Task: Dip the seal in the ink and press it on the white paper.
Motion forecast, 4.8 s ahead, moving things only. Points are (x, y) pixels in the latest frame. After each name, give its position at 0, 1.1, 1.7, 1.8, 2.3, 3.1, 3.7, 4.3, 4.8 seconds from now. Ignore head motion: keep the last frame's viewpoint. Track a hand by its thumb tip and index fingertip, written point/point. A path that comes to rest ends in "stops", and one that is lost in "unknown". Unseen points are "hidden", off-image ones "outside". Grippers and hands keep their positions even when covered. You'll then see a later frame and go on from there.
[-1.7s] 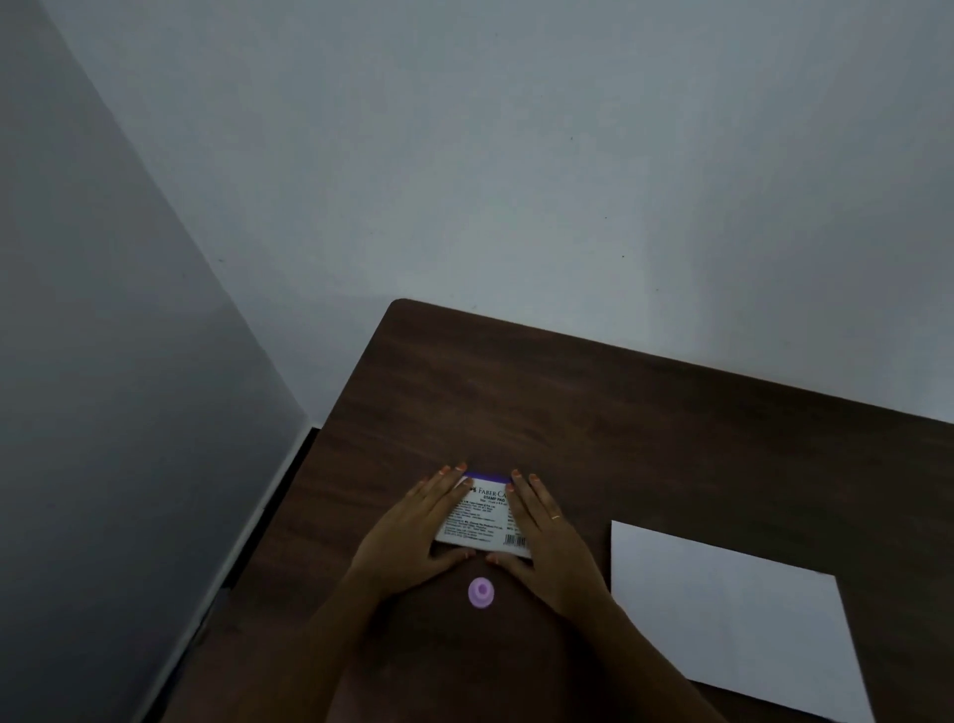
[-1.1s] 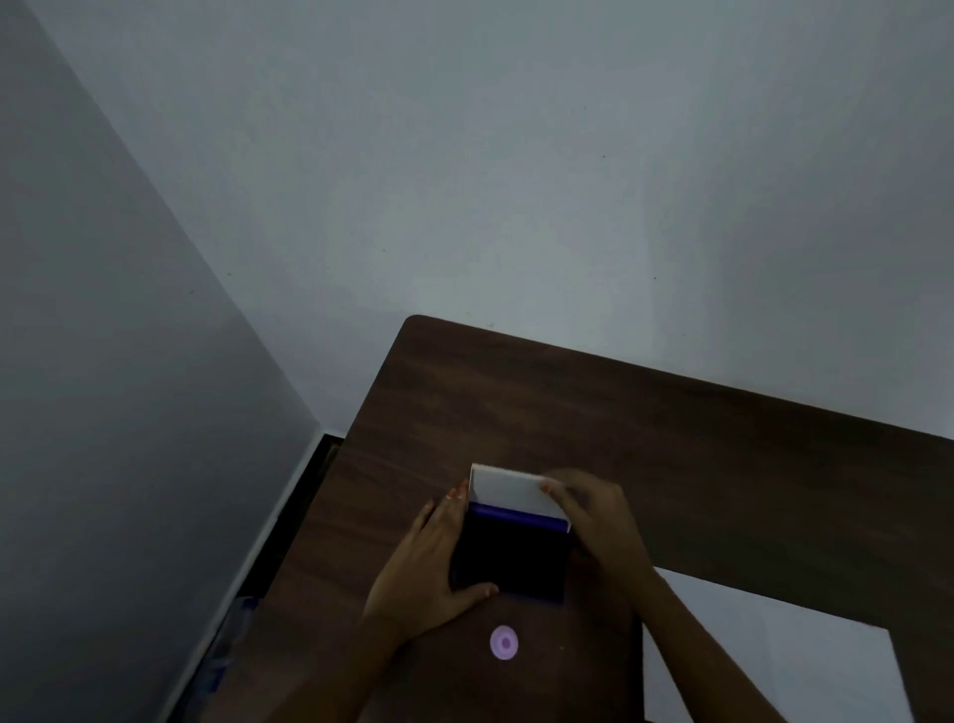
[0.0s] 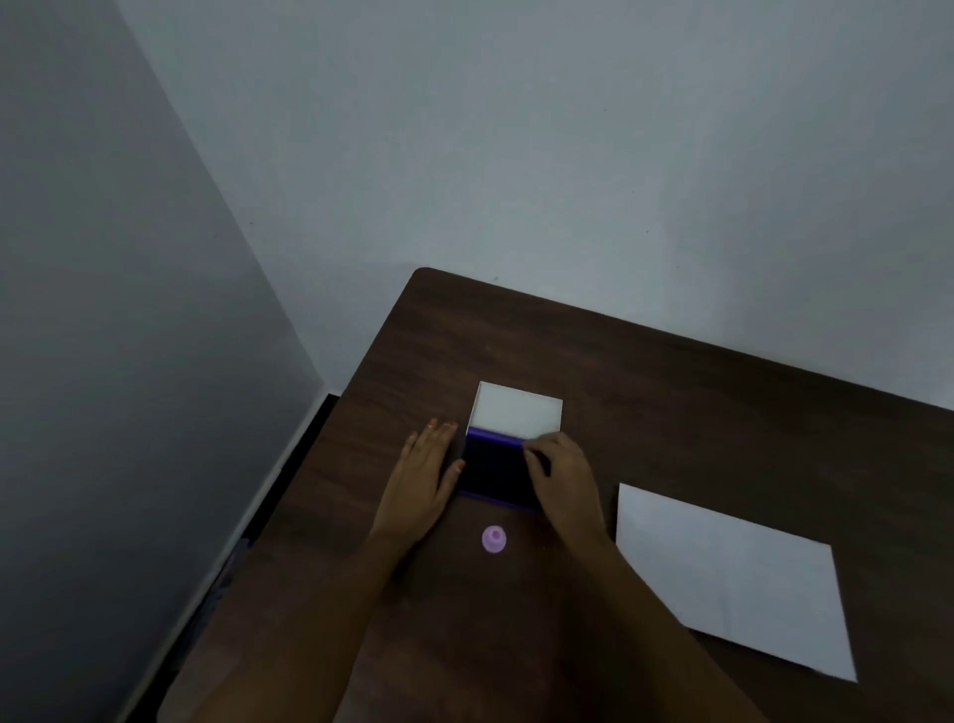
small pink seal stamp: (493, 538) (509, 549) (542, 518) (548, 513) (520, 456) (497, 452) (569, 455) (725, 510) (888, 566)
left hand: (461, 458)/(452, 414) (498, 570)/(497, 547) (502, 569)/(493, 529) (498, 538)/(484, 502) (503, 499)/(465, 423) (502, 497)/(465, 425) (491, 469)/(459, 416) (680, 540)/(678, 487) (818, 613)/(796, 532)
right hand: (529, 454)/(522, 444) (502, 550)/(498, 546) (550, 530)/(540, 515) (556, 526)/(545, 511) (514, 453)/(517, 446) (493, 453)/(500, 442) (570, 456)/(567, 451) (737, 517)/(731, 513) (905, 574)/(902, 571)

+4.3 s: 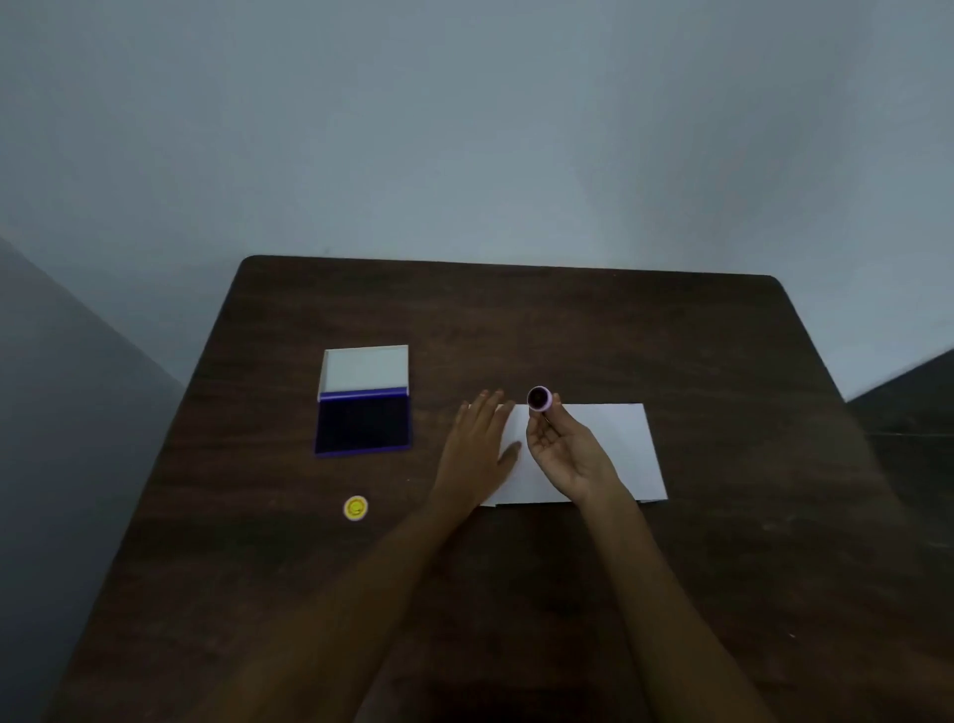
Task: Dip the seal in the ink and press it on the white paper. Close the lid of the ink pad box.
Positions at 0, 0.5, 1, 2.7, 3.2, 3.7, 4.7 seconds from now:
small pink seal stamp: (540, 400) (676, 403) (639, 408) (639, 409) (669, 416) (702, 424) (381, 479)
left hand: (518, 437)/(509, 393) (638, 460)/(615, 403) (643, 463)/(614, 399) (641, 464)/(612, 400) (638, 462)/(611, 399) (640, 460)/(612, 395) (363, 518)/(358, 477)
right hand: (544, 401)/(536, 398) (680, 406)/(676, 404) (633, 410)/(641, 405) (634, 404)/(637, 401) unknown

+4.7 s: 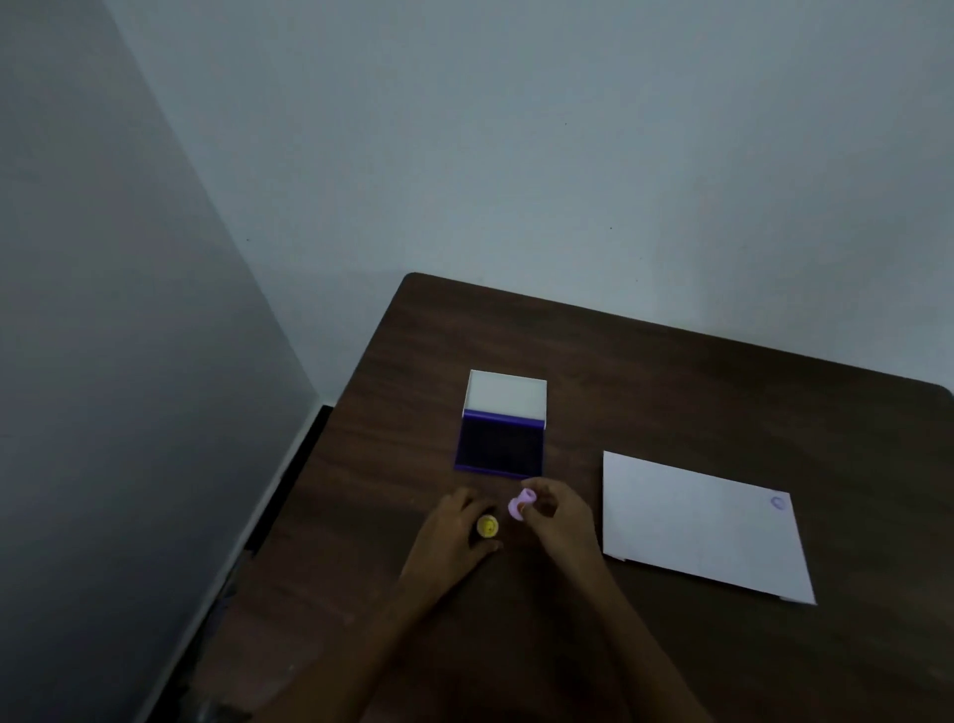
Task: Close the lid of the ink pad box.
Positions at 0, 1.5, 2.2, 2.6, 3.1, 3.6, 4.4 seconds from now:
purple ink pad box with white lid: (504, 422) (504, 422) (504, 422) (504, 422) (504, 420) (504, 444) (500, 443)
small pink seal stamp: (522, 504) (498, 491) (487, 492) stops
yellow smiley stamp cap: (487, 526) (484, 497) hidden hidden hidden hidden hidden
left hand: (499, 537)/(497, 496) (495, 494)/(504, 485) (426, 438)/(438, 433) (451, 393)/(446, 379) (477, 363)/(462, 359) (457, 427)/(464, 413) (468, 439)/(470, 410)
right hand: (515, 492)/(518, 496) (485, 495)/(488, 485) (476, 490)/(479, 482) (541, 392)/(551, 389) (545, 369)/(559, 364) (548, 435)/(543, 423) (538, 459)/(536, 448)

